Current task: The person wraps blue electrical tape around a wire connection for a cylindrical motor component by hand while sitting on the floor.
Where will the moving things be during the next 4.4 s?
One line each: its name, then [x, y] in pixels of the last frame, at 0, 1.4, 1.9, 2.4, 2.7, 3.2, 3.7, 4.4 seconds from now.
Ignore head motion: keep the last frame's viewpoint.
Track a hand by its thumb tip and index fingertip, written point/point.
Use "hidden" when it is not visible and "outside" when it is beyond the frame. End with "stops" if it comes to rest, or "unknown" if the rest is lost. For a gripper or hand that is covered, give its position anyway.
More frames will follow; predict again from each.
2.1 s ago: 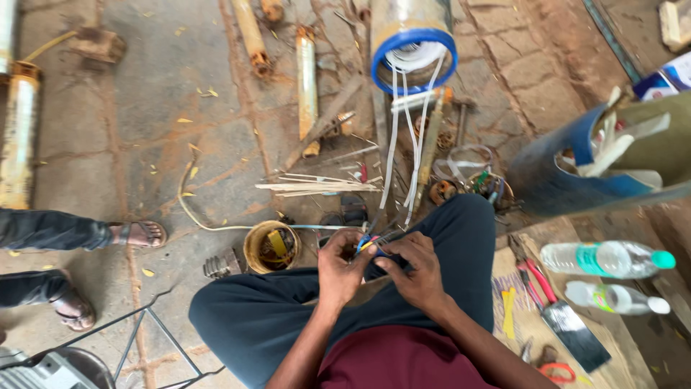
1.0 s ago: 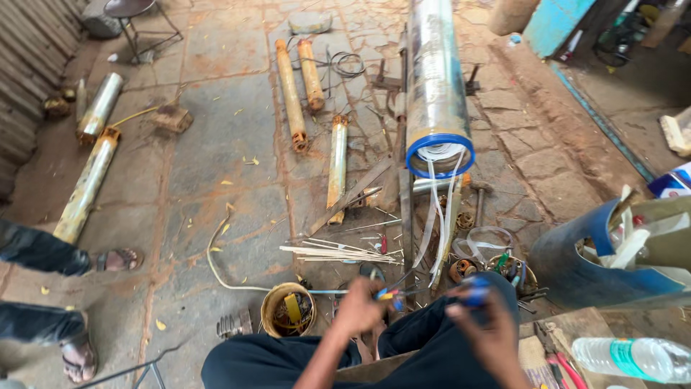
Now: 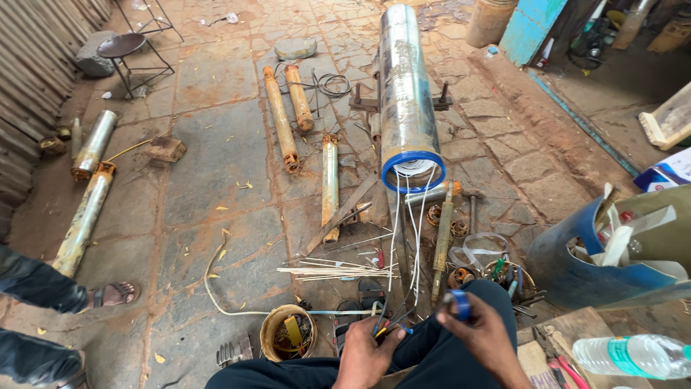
blue electrical tape roll: [458, 305] [488, 168] [410, 336] [398, 341] [395, 345] [403, 353] [418, 380] [435, 373]
motor lead wires spliced to a multicolored cable: [380, 328] [377, 329] [375, 329] [375, 337] [376, 339] [376, 339] [388, 346] [391, 364]
left hand: [402, 333]/[394, 330] [383, 336]/[380, 318] [398, 365]/[394, 338] [399, 363]/[392, 352] [401, 366]/[394, 353] [397, 372]/[393, 357] [403, 380]/[399, 365] [392, 379]/[390, 368]
right hand: [440, 318]/[447, 308] [481, 170]/[472, 163] [409, 361]/[407, 347] [412, 355]/[411, 334] [407, 355]/[409, 346] [426, 346]/[418, 321] [438, 373]/[430, 377] [457, 359]/[414, 349]

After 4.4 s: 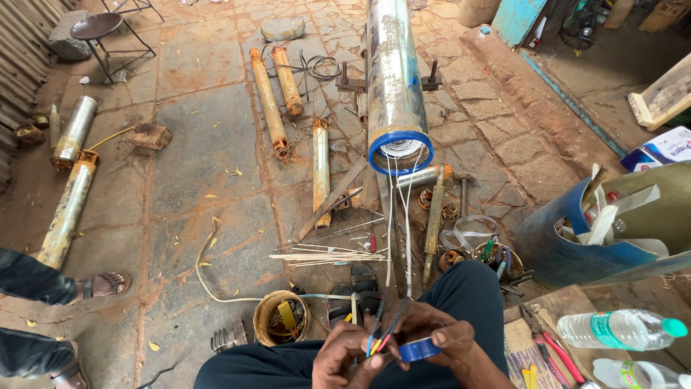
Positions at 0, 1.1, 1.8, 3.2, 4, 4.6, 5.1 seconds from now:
blue electrical tape roll: [419, 349] [448, 371] [384, 306] [386, 322] stops
motor lead wires spliced to a multicolored cable: [377, 341] [375, 332] [376, 323] [376, 333] [370, 325] [371, 324] [367, 320]
left hand: [378, 355]/[376, 345] [364, 340]/[368, 321] [376, 327]/[366, 299] [386, 345]/[380, 340] [378, 340]/[377, 335] [390, 350]/[387, 340] [387, 347]/[384, 348]
right hand: [440, 335]/[399, 326] [469, 363]/[413, 318] [392, 330]/[401, 262] [388, 359]/[379, 323] [380, 342]/[373, 313] [383, 333]/[376, 305] [389, 352]/[394, 303]

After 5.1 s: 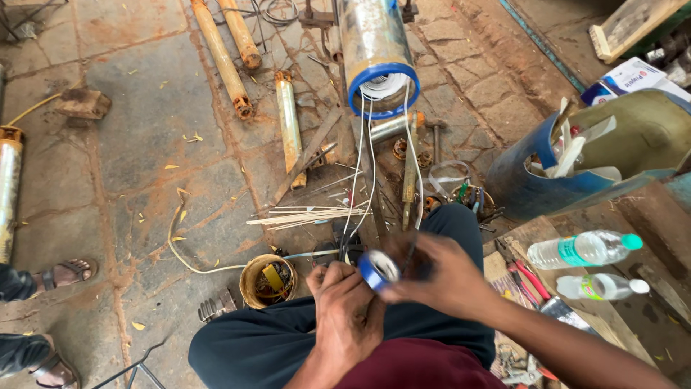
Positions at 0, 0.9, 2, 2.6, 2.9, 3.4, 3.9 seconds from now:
blue electrical tape roll: [378, 270] [388, 268] [370, 253] [381, 272] [368, 258] [366, 252] [372, 255]
motor lead wires spliced to a multicolored cable: [360, 270] [373, 277] [365, 269] [357, 268] [352, 264] stops
left hand: [381, 293]/[379, 294] [381, 285]/[377, 279] [386, 285]/[386, 278] [386, 286]/[382, 287] [381, 282]/[377, 276] [372, 280]/[367, 269] [372, 280]/[368, 270]
right hand: [384, 298]/[384, 251] [396, 291]/[380, 261] [371, 271]/[363, 241] [396, 293]/[395, 247] [405, 271]/[361, 243] [381, 270]/[367, 244] [385, 269]/[374, 244]

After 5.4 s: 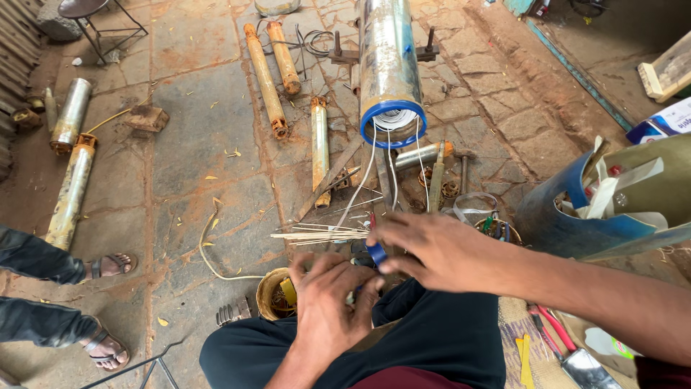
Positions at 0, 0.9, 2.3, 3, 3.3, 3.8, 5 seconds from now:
blue electrical tape roll: [376, 253] [383, 271] [404, 284] [370, 260] [391, 285] [374, 266] [386, 281]
motor lead wires spliced to a multicolored cable: [361, 268] [359, 267] [352, 272] [367, 282] [363, 281] [367, 283] [362, 268]
left hand: [377, 281]/[372, 275] [380, 284]/[377, 277] [392, 292]/[389, 293] [376, 286]/[378, 286] [368, 286]/[370, 280] [372, 287]/[372, 275] [359, 272]/[360, 259]
right hand: [387, 274]/[373, 237] [415, 270]/[378, 252] [366, 240]/[330, 226] [385, 281]/[371, 238] [413, 271]/[392, 257] [389, 281]/[391, 268] [401, 259]/[383, 250]

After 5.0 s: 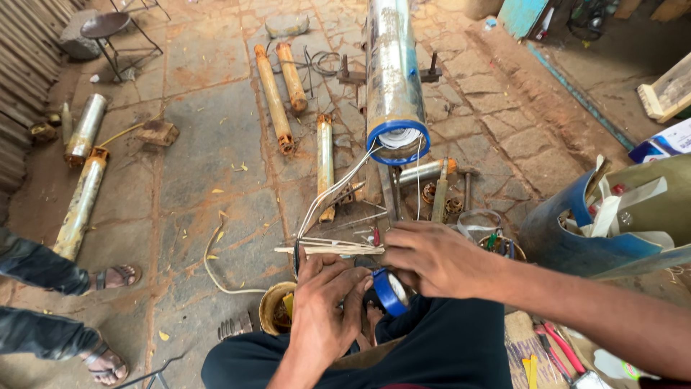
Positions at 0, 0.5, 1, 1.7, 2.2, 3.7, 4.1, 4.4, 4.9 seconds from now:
blue electrical tape roll: [391, 292] [373, 241] [372, 251] [386, 232] [388, 268] [393, 259] [389, 263] [387, 229] [403, 253]
motor lead wires spliced to a multicolored cable: [367, 277] [373, 268] [373, 271] [378, 263] [369, 267] [376, 259] [363, 269] [382, 258] [379, 269]
left hand: [364, 280]/[365, 268] [366, 278]/[372, 263] [371, 277]/[377, 266] [361, 272]/[375, 258] [369, 273]/[373, 256] [375, 267]/[381, 256] [372, 267]/[380, 258] [371, 270]/[381, 252] [391, 269]/[390, 259]
right hand: [406, 270]/[388, 261] [384, 263]/[384, 235] [388, 272]/[374, 240] [387, 257]/[394, 242] [400, 280]/[374, 234] [410, 261]/[385, 237] [402, 264]/[401, 253] [399, 251]/[406, 236] [409, 252]/[397, 234]

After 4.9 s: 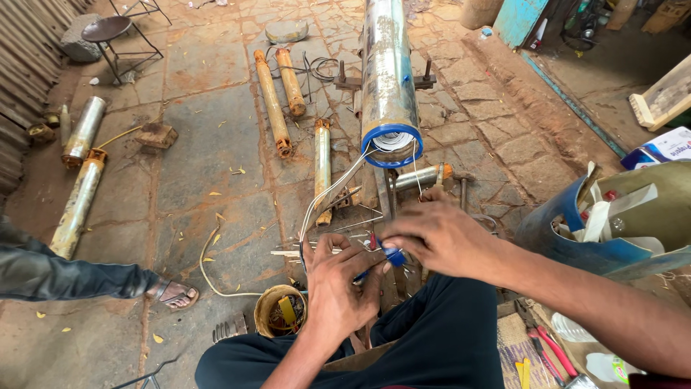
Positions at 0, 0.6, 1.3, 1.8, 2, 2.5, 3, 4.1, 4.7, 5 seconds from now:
blue electrical tape roll: [393, 254] [391, 228] [398, 253] [400, 246] [494, 160] [427, 305] [412, 318] [410, 316] [410, 312] [404, 313]
motor lead wires spliced to a multicolored cable: [369, 270] [382, 260] [382, 267] [393, 274] [408, 271] [383, 306] [378, 301] [373, 298] [368, 294] [369, 294]
left hand: [381, 270]/[380, 261] [373, 270]/[383, 256] [385, 266]/[385, 256] [396, 275]/[399, 267] [397, 278]/[405, 269] [394, 318]/[387, 289] [402, 328]/[401, 312] [397, 322]/[393, 312] [393, 318]/[390, 306] [391, 323]/[386, 314]
right hand: [399, 253]/[387, 235] [396, 252]/[401, 243] [418, 262]/[391, 245] [413, 267]/[417, 254] [525, 157]/[511, 159] [425, 327]/[426, 304] [410, 338]/[414, 325] [410, 336]/[413, 320] [408, 332]/[412, 317] [404, 333]/[406, 318]

